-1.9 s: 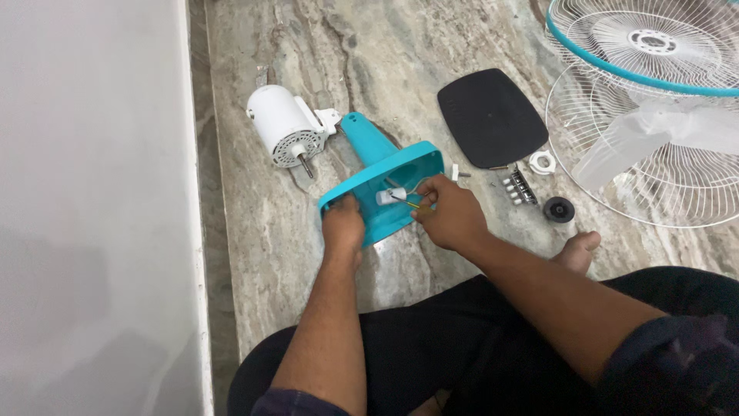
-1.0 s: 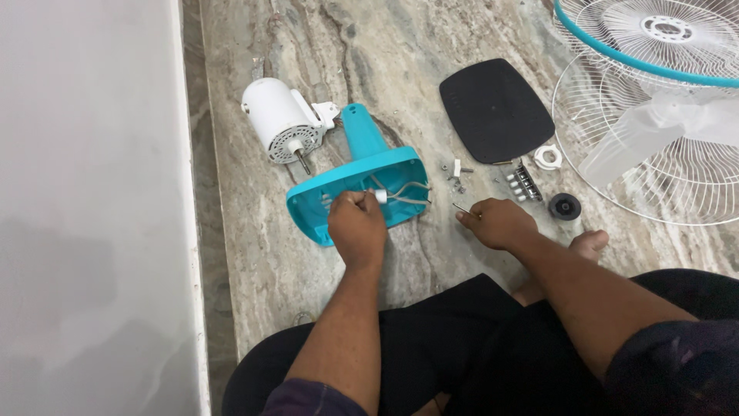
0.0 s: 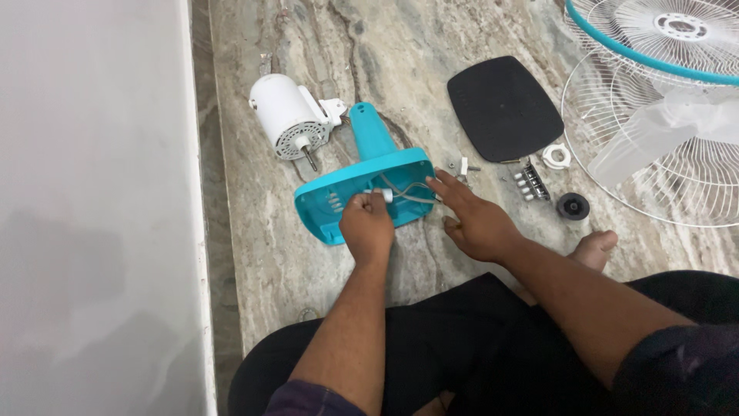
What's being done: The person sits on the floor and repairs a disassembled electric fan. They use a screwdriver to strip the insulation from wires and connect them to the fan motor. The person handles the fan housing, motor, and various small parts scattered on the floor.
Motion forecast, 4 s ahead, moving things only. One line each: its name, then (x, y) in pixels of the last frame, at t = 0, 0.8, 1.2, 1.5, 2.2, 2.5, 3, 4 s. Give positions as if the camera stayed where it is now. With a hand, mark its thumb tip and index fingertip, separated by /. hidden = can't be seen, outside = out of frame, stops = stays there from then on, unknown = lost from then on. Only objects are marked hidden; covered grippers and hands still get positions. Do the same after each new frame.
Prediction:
teal fan base housing: (367, 185) (368, 186) (388, 180) (385, 181) (388, 182) (388, 182) (388, 182) (387, 176)
yellow-handled screwdriver: hidden hidden (506, 204) (490, 211) (451, 227) (468, 210) (495, 183) (450, 220)
small white capacitor: (383, 195) (409, 212) (436, 207) (457, 203) (508, 194) (508, 194) hidden hidden
white sleeved motor cable: (413, 199) (418, 194) (443, 169) (445, 167) (443, 170) (443, 170) (446, 169) (424, 205)
left hand: (376, 188)/(378, 204) (373, 202)/(386, 211) (408, 213)/(407, 217) (416, 218)/(414, 216) (432, 249)/(445, 232) (424, 228)/(421, 213) (399, 201)/(398, 197) (423, 218)/(426, 187)
right hand: (448, 225)/(429, 178) (461, 205)/(447, 206) (507, 177)/(494, 172) (508, 177)/(504, 169) (442, 240)/(448, 230) (478, 221)/(482, 213) (478, 196)/(492, 166) (433, 232)/(434, 236)

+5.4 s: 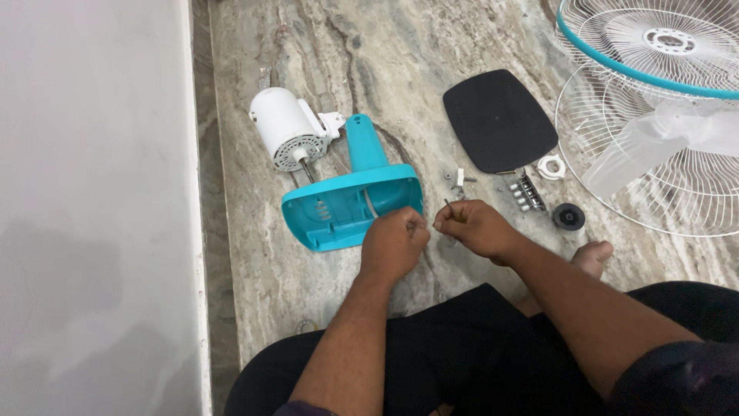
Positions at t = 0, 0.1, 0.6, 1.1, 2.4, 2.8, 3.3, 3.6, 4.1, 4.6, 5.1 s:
teal fan base housing: (356, 199) (356, 199) (356, 199) (356, 199) (356, 199) (356, 199) (356, 199) (356, 199) (396, 209) (405, 216) (432, 220)
yellow-handled screwdriver: (451, 209) (460, 202) (463, 221) (468, 215) (526, 200) (495, 208) (449, 221) (476, 221) (532, 201) (548, 202) (517, 219)
small white capacitor: hidden (445, 233) (433, 251) (430, 262) (509, 222) (515, 224) (524, 226) stops
white sleeved motor cable: (372, 206) (369, 204) (375, 207) (376, 209) (380, 207) (390, 205) (403, 214) (422, 213) (462, 199) (478, 200) (460, 229)
left hand: (423, 230)/(421, 227) (414, 219)/(413, 218) (435, 234)/(431, 206) (442, 235)/(436, 240) (402, 229)/(402, 230) (413, 235)/(409, 215) (423, 239)/(429, 216) (377, 226)/(376, 218) (351, 236)/(338, 206) (358, 236)/(347, 218) (407, 261)/(388, 236)
right hand: (438, 225)/(436, 229) (443, 218)/(441, 223) (441, 219)/(440, 224) (441, 217)/(440, 220) (514, 208)/(508, 203) (497, 219)/(521, 181) (427, 241)/(440, 219) (453, 218)/(459, 217) (505, 202)/(508, 205) (525, 203)/(527, 202) (496, 227)/(502, 237)

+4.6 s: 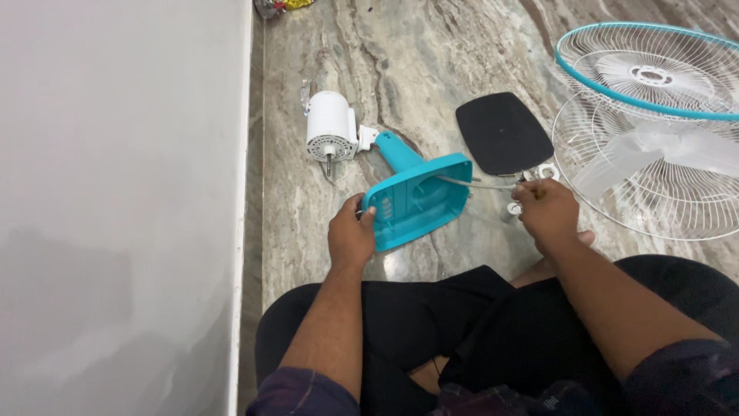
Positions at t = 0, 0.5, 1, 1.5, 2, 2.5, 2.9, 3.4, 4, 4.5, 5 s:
teal fan base housing: (413, 194) (436, 196) (465, 182) (474, 177) (463, 186) (465, 185) (469, 182) (449, 164) (444, 157) (444, 155) (474, 146)
yellow-handled screwdriver: (536, 191) (509, 205) (478, 225) hidden hidden hidden hidden (522, 173) (504, 142) (502, 137) hidden
white sleeved motor cable: (476, 185) (459, 210) hidden hidden hidden hidden hidden hidden hidden hidden hidden
left hand: (372, 209)/(363, 195) (413, 230)/(398, 210) (442, 281)/(452, 239) (370, 218)/(364, 213) (376, 206)/(348, 202) (353, 192)/(348, 193) (369, 200)/(355, 184) (351, 187)/(343, 191) (338, 177)/(346, 187) (352, 169)/(346, 169) (399, 178)/(373, 171)
right hand: (516, 191)/(518, 191) (491, 211)/(496, 222) (451, 239)/(473, 219) (487, 217)/(484, 206) (503, 221)/(496, 212) (505, 180)/(498, 186) (506, 175)/(507, 178) (497, 183)/(499, 169) (489, 145)/(491, 147) (492, 141)/(495, 145) (443, 194)/(437, 150)

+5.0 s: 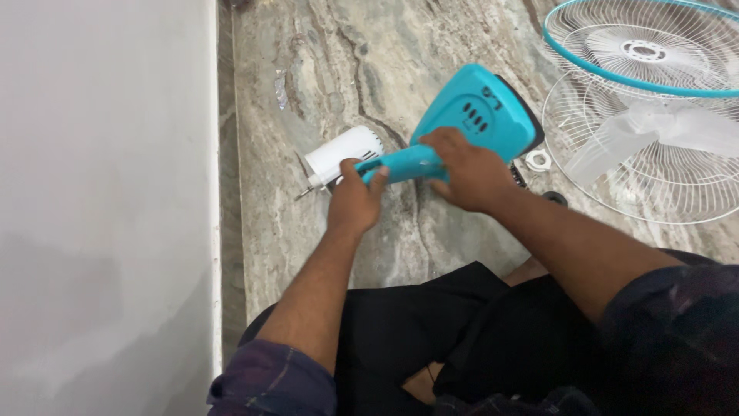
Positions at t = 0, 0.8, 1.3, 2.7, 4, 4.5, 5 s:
teal fan base housing: (464, 133) (481, 134) (484, 133) (474, 146) (479, 141) stops
white fan motor: (343, 155) (343, 155) (371, 183) (303, 178) (277, 168) (284, 172) (314, 190)
yellow-handled screwdriver: hidden hidden (425, 218) (509, 183) (513, 182) (499, 190) (470, 215)
white sleeved motor cable: hidden hidden hidden (363, 208) (327, 198) (328, 196) (342, 213)
left hand: (384, 171)/(356, 164) (331, 212)/(307, 180) (352, 229)/(342, 230) (292, 198)/(276, 206) (253, 168)/(275, 179) (265, 174)/(279, 178) (333, 196)/(333, 202)
right hand: (432, 186)/(424, 140) (431, 209)/(412, 188) (440, 219)/(420, 204) (484, 180)/(503, 152) (492, 177)/(504, 169) (482, 183)/(500, 162) (453, 227)/(454, 212)

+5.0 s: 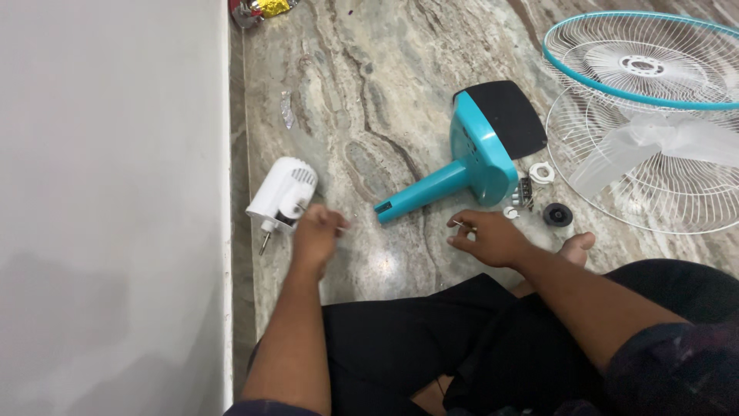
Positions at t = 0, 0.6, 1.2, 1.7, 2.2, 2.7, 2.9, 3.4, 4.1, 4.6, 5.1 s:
white fan motor: (284, 194) (284, 194) (284, 194) (284, 194) (284, 194) (284, 194) (284, 194) (288, 203) (273, 220) (277, 221) (287, 216)
yellow-handled screwdriver: (466, 228) (472, 204) (451, 210) (432, 215) (487, 176) (473, 170) (460, 167) (410, 194) (413, 190) (409, 187) (414, 195)
white sleeved motor cable: (343, 229) (425, 245) (431, 249) (418, 252) (437, 205) (430, 197) (426, 197) (410, 157) (398, 166) (396, 156) (414, 163)
left hand: (334, 212)/(335, 218) (384, 271)/(382, 268) (439, 214)/(436, 204) (380, 209)/(377, 207) (359, 237)/(353, 240) (386, 256)/(384, 239) (381, 243)/(377, 242) (394, 222)/(399, 233) (385, 216)/(402, 210) (392, 213)/(404, 223) (386, 209)/(400, 219)
right hand: (451, 240)/(451, 225) (456, 199)/(446, 199) (426, 229)/(427, 207) (417, 225)/(417, 218) (468, 174)/(461, 171) (452, 161)/(445, 161) (443, 162)/(437, 160) (391, 197)/(390, 193) (388, 180)/(392, 190) (387, 183)/(388, 186) (389, 196)/(393, 194)

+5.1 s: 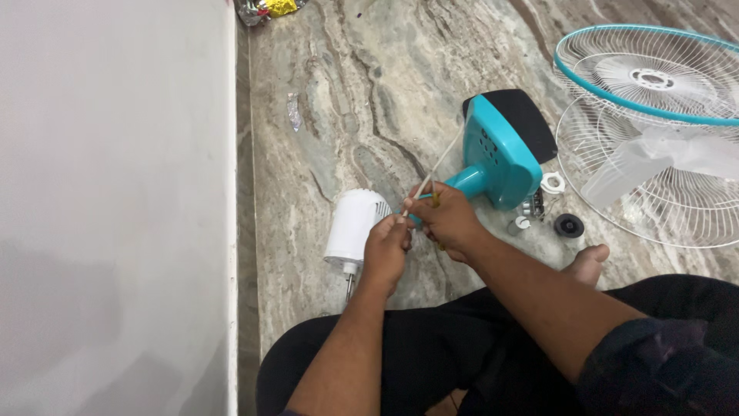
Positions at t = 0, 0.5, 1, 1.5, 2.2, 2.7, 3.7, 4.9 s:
yellow-handled screwdriver: (435, 202) (435, 199) (433, 199) (428, 195) (455, 254) (434, 245) stops
white sleeved motor cable: (434, 169) (418, 177) (416, 168) (419, 132) (393, 183) (424, 150) (419, 181) (414, 182)
left hand: (403, 215)/(417, 225) (409, 218)/(414, 223) (409, 220)/(414, 228) (411, 220)/(417, 231) (401, 219)/(410, 215) (427, 238)/(426, 240) (394, 210)/(399, 216) (392, 207)/(401, 213)
right hand: (408, 202)/(411, 199) (408, 200)/(407, 193) (405, 202)/(409, 200) (397, 208)/(409, 201) (449, 238)/(459, 223) (427, 214)/(426, 218) (404, 195)/(404, 197) (398, 195)/(400, 197)

